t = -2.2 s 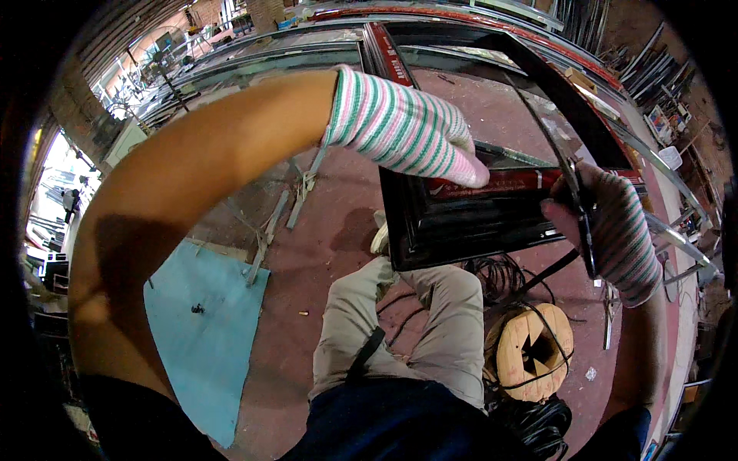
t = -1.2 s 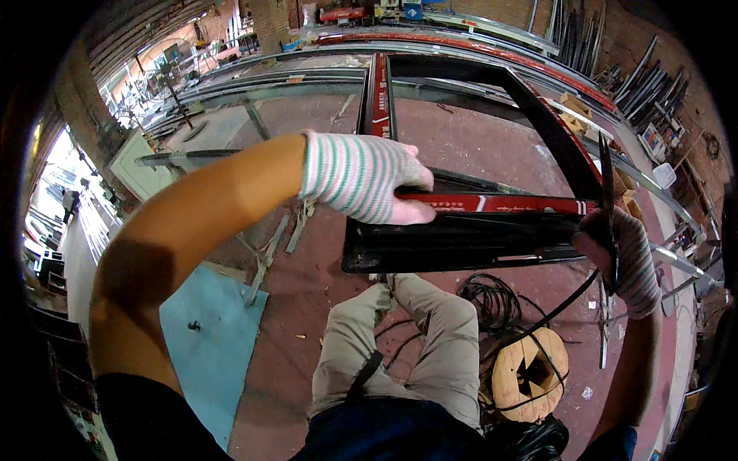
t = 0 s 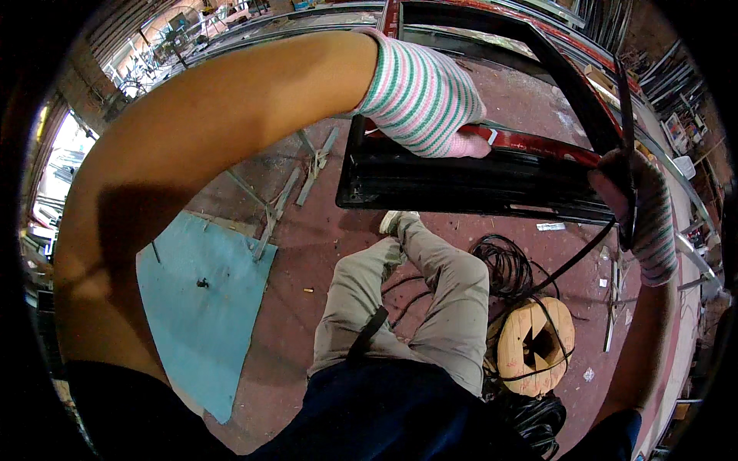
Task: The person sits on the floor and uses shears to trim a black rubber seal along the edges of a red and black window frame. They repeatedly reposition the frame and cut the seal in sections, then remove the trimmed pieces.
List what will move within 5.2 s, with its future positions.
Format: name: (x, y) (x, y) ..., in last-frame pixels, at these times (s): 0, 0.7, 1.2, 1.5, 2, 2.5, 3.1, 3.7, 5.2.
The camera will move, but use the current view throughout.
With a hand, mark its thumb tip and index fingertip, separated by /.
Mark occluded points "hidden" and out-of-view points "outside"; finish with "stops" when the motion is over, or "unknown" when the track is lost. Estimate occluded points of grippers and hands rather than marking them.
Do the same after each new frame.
red and black window frame: (484, 104) (494, 101) (492, 99) (494, 99) (499, 98) (498, 98) (493, 93) (471, 78) (433, 74)
large black shears: (627, 159) (621, 163) (631, 174) (617, 178) (613, 177) (611, 177) (613, 174) (627, 191) (603, 180)
black rubber seal strip: (582, 254) (586, 251) (586, 244) (588, 250) (587, 255) (585, 255) (586, 255) (582, 262) (531, 239)
left hand: (476, 150)/(453, 123) (453, 149)/(449, 124) (470, 159)/(473, 123) (469, 156)/(476, 121) (469, 157)/(468, 129) (451, 152)/(467, 122) (418, 147)/(452, 115) (322, 97)/(346, 54) (400, 189)/(367, 116)
right hand: (593, 175)/(601, 171) (590, 178)/(600, 172) (594, 183)/(604, 173) (590, 185)/(602, 179) (590, 186)/(602, 181) (589, 186)/(603, 181) (587, 182)/(606, 180) (599, 204)/(605, 189) (565, 195)/(568, 182)

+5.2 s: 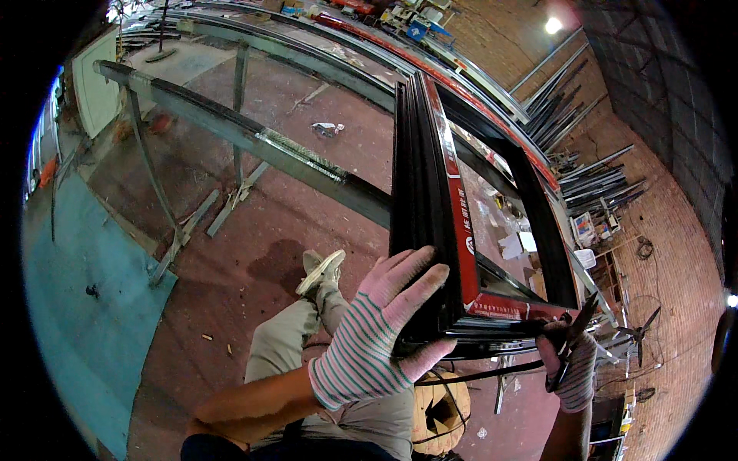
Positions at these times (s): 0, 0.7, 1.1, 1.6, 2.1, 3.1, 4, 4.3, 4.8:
red and black window frame: (484, 219) (524, 237) (523, 246) (507, 251) (503, 249) (496, 245) (509, 253) (510, 257) (517, 259)
large black shears: (573, 338) (542, 327) (570, 359) (576, 353) stops
black rubber seal strip: (507, 370) (516, 377) (539, 401) (531, 396) (535, 397) (537, 399) (537, 400) stops
left hand: (445, 345)/(443, 268) (480, 340)/(504, 279) (425, 315)/(440, 230) (439, 287)/(447, 238) (445, 283)/(443, 240) (415, 261)/(423, 225) (478, 303)/(471, 268) (497, 316)/(488, 280) (510, 325)/(504, 294)
right hand: (541, 342)/(546, 332) (526, 343)/(537, 330) (552, 375)/(557, 350) (550, 359)/(555, 351) (553, 360)/(556, 355) stops

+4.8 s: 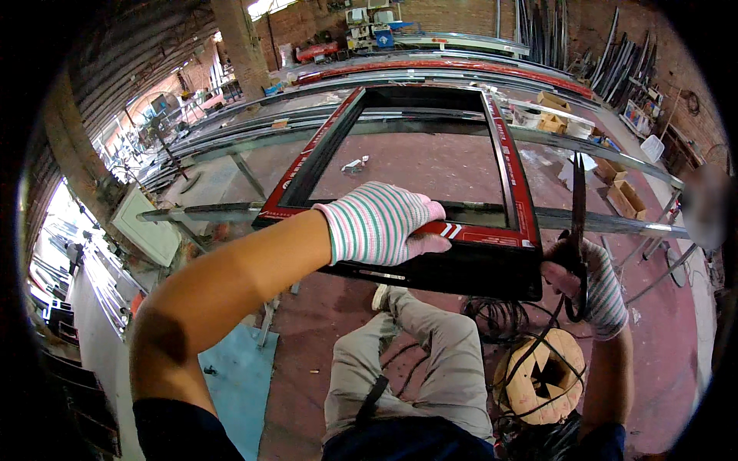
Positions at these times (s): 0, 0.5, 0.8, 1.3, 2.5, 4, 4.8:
left hand: (439, 246)/(431, 221) (461, 249)/(453, 224) (465, 247)/(454, 224) (472, 249)/(469, 224) (372, 235)/(377, 209) (306, 223)/(314, 204) (370, 236)/(360, 210)

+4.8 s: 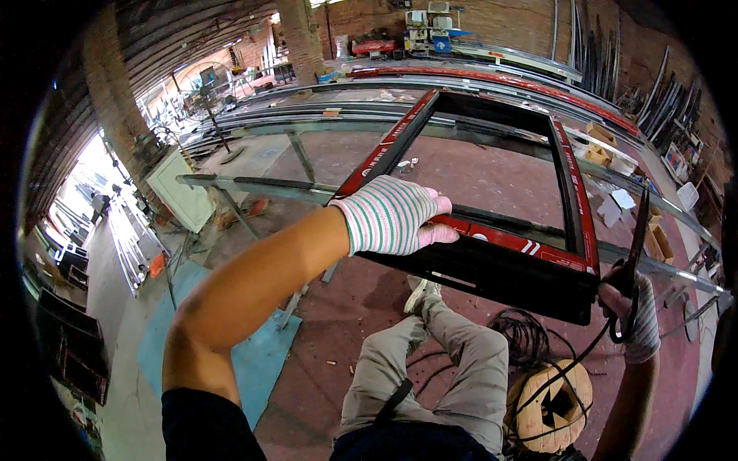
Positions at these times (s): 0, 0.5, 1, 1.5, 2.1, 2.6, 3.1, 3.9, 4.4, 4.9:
large black shears: (631, 270) (638, 270) (648, 274) (663, 273) (648, 272) (663, 291) (679, 286) (658, 280) (619, 362) (596, 338)
black rubber seal strip: (593, 343) (592, 343) (597, 344) (617, 334) (602, 334) (633, 338) (647, 330) (634, 335) (635, 306) (632, 305)
left hand: (451, 240)/(439, 212) (406, 221)/(408, 202) (450, 265)/(456, 206) (493, 260)/(523, 243) (436, 267)/(455, 252) (627, 266)/(623, 255) (640, 290)/(630, 279) (636, 290)/(627, 279) (635, 274)/(626, 267) (632, 280)/(620, 268)
right hand: (604, 285)/(607, 287) (611, 283)/(613, 286) (629, 283)/(628, 279) (650, 277)/(648, 271) (626, 273)/(624, 275) (641, 301)/(640, 297) (654, 294)/(653, 289) (638, 296)/(640, 280) (612, 358)/(601, 365) (590, 344)/(579, 354)

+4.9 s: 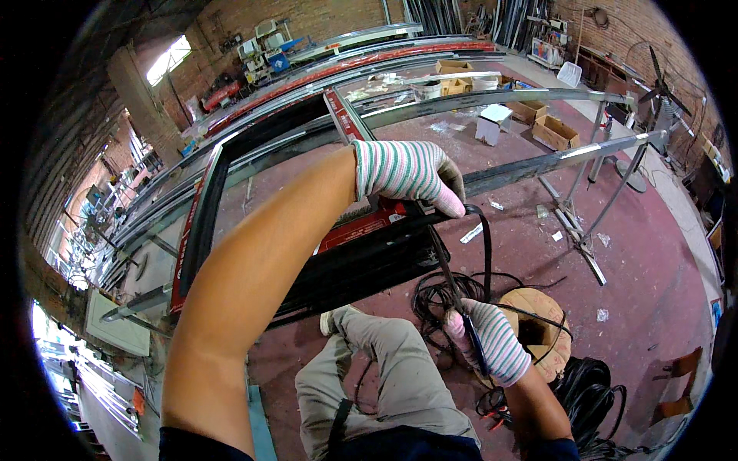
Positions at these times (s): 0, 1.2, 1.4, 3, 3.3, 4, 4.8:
large black shears: (458, 302) (459, 304) (494, 332) (474, 394) (492, 366) (470, 408) (552, 460)
black rubber seal strip: (487, 242) (489, 241) (496, 246) (318, 405) (371, 408) (444, 401) (437, 431)
left hand: (461, 217)/(449, 208) (466, 219)/(457, 209) (473, 213)/(463, 204) unknown
right hand: (440, 319)/(452, 324) (442, 328)/(459, 332) (489, 312)/(479, 328) (465, 394)/(470, 391) (466, 383)/(473, 374) (456, 424)/(474, 402) (553, 447)/(556, 453)

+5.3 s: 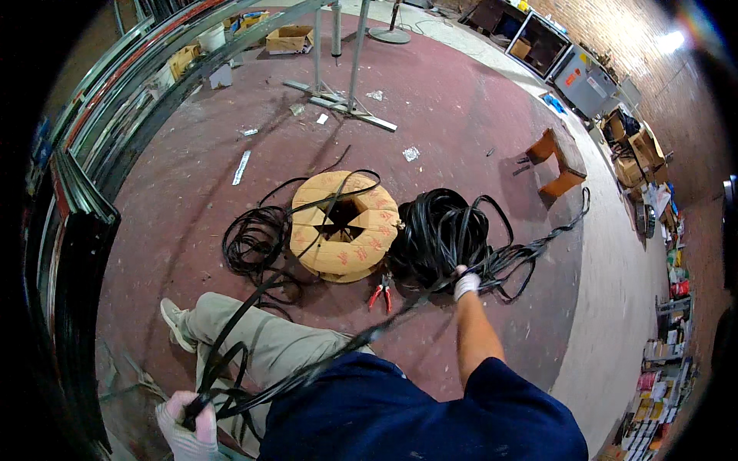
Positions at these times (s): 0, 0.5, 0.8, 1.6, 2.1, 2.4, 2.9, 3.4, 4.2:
large black shears: hidden hidden hidden (319, 263) (208, 328) (217, 341) (221, 318) (251, 270) (460, 5)
black rubber seal strip: (329, 360) (437, 148) (433, 158) (216, 387) (222, 392) (227, 398) (213, 366) (228, 364) (196, 366)
left hand: (201, 404)/(195, 402) (186, 291)/(184, 298) (129, 278)/(135, 288) (170, 413)/(163, 410) (206, 403)/(194, 399) (224, 400)/(210, 396) (205, 374)/(194, 370) (221, 393)/(205, 394) unknown
right hand: (459, 263)/(462, 264) (667, 55)/(658, 51) (664, 37)/(653, 36) (296, 287)/(308, 278) (206, 364)/(220, 358) (223, 385)/(227, 376) (222, 358)/(231, 355) (235, 303)/(242, 304) outside/(443, 0)

